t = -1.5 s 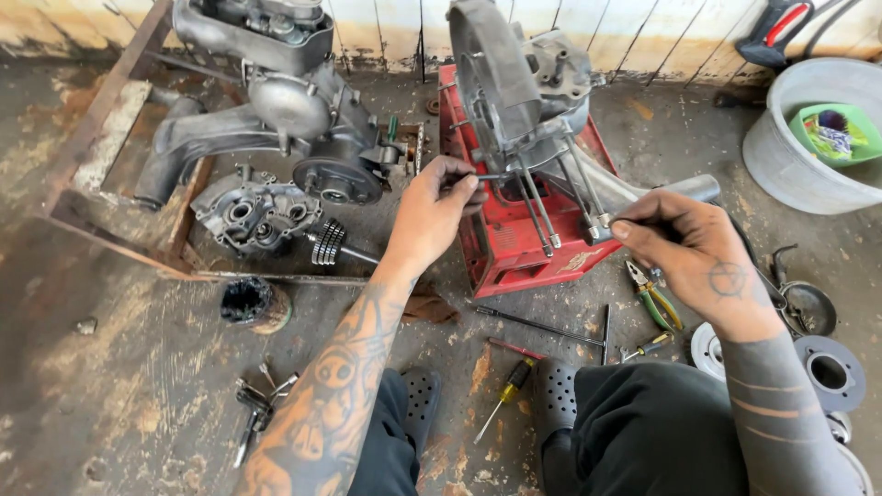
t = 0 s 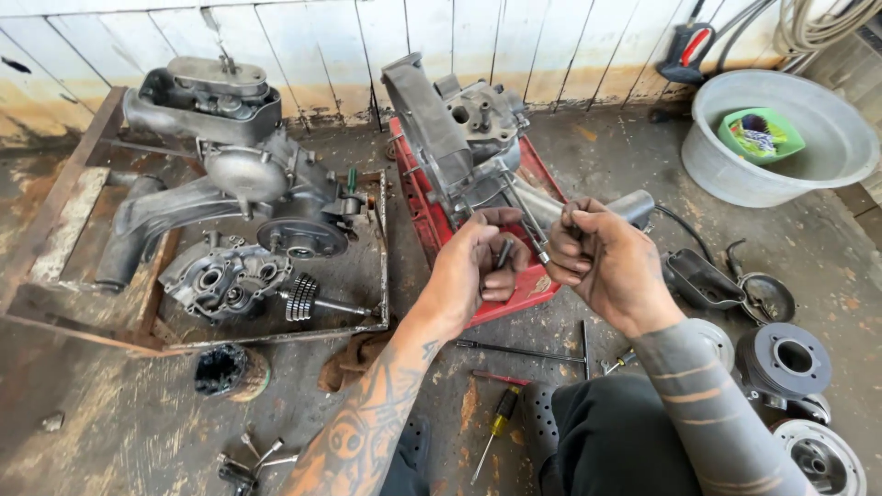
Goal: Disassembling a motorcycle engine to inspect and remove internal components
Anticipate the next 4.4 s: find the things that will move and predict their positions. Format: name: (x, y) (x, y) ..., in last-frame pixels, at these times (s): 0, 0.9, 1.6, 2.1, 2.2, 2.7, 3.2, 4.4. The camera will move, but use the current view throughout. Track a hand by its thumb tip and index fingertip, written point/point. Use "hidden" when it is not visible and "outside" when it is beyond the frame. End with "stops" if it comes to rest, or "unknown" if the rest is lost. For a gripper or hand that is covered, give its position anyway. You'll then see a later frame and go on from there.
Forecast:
dark metal bolt: (503, 255) (529, 182) (536, 138) (535, 146) (537, 145) (517, 162) (524, 169) hidden
left hand: (492, 228)/(516, 210) (482, 226)/(483, 212) (478, 229)/(463, 197) (477, 230)/(468, 194) (477, 230)/(467, 194) (474, 230)/(465, 196) (473, 227)/(467, 197) (459, 233)/(460, 207)
right hand: (574, 211)/(562, 212) (536, 196)/(544, 195) (529, 145)/(530, 145) (537, 147)/(536, 151) (537, 149)/(536, 155) (507, 163)/(507, 164) (513, 171)/(509, 166) (520, 186)/(510, 178)

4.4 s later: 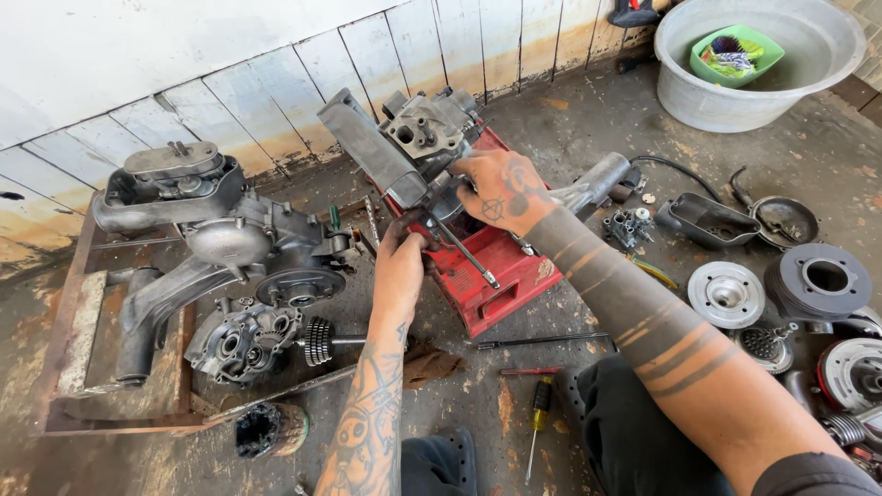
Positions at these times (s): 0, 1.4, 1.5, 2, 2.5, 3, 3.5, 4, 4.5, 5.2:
left hand: (422, 246)/(420, 219) (409, 235)/(409, 230) (409, 229)/(410, 223) (407, 205)/(403, 201) (416, 202)/(412, 201) (417, 204)/(414, 203) (419, 201)/(413, 200) (414, 203)/(420, 204) (425, 217)/(411, 204) (433, 230)/(415, 203)
right hand: (467, 185)/(456, 179) (453, 189)/(456, 160) (454, 193)/(455, 158) (455, 202)/(446, 170) (452, 218)/(442, 175) (452, 216)/(443, 175) stops

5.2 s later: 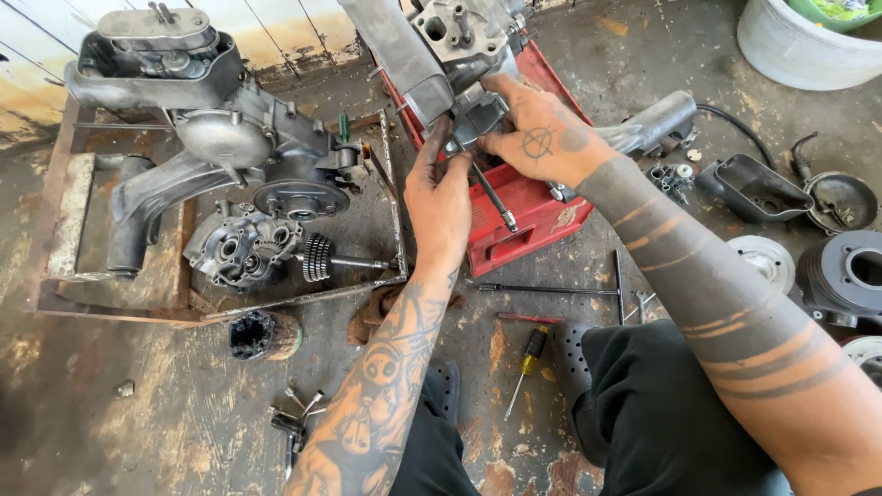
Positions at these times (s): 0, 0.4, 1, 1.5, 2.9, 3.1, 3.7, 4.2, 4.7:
left hand: (463, 161)/(446, 124) (463, 155)/(459, 122) (449, 163)/(463, 138) (394, 217)/(413, 186) (365, 179)/(373, 173) (390, 186)/(390, 177) (447, 155)/(433, 141) (447, 138)/(429, 133) (444, 130)/(428, 128)
right hand: (491, 140)/(485, 85) (489, 139)/(487, 87) (487, 137)/(490, 80) (491, 117)/(453, 72) (368, 168)/(356, 157) (446, 88)/(436, 63) (498, 112)/(488, 92) (493, 122)/(482, 93) (486, 124)/(484, 90)

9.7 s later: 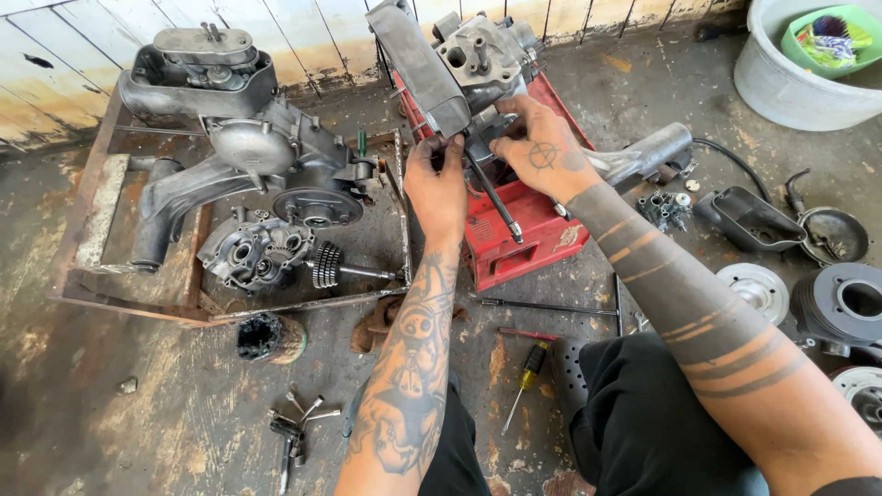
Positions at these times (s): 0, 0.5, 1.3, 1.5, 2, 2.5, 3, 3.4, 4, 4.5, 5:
grey engine crankcase with long studs: (453, 84) (453, 84) (453, 84) (453, 84) (453, 84) (453, 84) (439, 94) (460, 103) (503, 119) (508, 115) (515, 111)
red plastic crate: (511, 216) (511, 216) (511, 216) (511, 216) (511, 216) (508, 212) (487, 207) (494, 201) (498, 209) (501, 212) (506, 207)
left hand: (458, 142)/(450, 146) (458, 144)/(451, 150) (458, 152)/(432, 145) (450, 154)/(424, 148) (440, 215)/(428, 190) (456, 192)/(458, 201) (457, 201)/(455, 196) (477, 202)/(473, 202) (534, 226)/(519, 228) (454, 217)/(437, 209) (407, 121)/(389, 117)
right hand: (496, 148)/(497, 111) (501, 149)/(499, 111) (503, 150)/(500, 111) (496, 150)/(500, 109) (620, 145)/(631, 98) (627, 263)/(631, 252) (543, 245)/(570, 213) (572, 237)/(592, 206) (612, 213)/(621, 195) (558, 248)/(609, 208) (553, 266)/(595, 203)

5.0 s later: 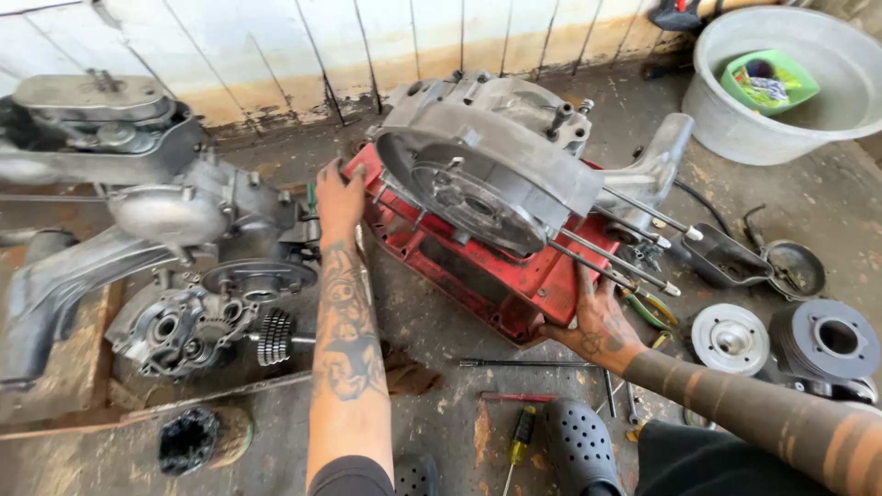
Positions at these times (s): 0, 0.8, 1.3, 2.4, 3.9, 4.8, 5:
grey engine crankcase with long studs: (493, 163) (505, 157) (525, 166) (477, 164) (564, 189) stops
red plastic crate: (482, 265) (488, 251) (491, 259) (475, 252) (582, 272) stops
black T-handle socket wrench: (535, 364) (535, 364) (535, 364) (518, 359) (794, 413) (639, 344) (632, 334)
left hand: (362, 167)/(340, 161) (366, 206)/(335, 209) (375, 247)/(336, 258) (365, 249)/(318, 254) (678, 142)/(661, 120) (662, 129)/(629, 105) (660, 129)/(625, 107)
right hand: (542, 331)/(580, 257) (603, 310)/(607, 229) (629, 284)/(612, 207) (575, 371)/(569, 358) outside/(851, 480) outside/(711, 439) outside/(710, 430)

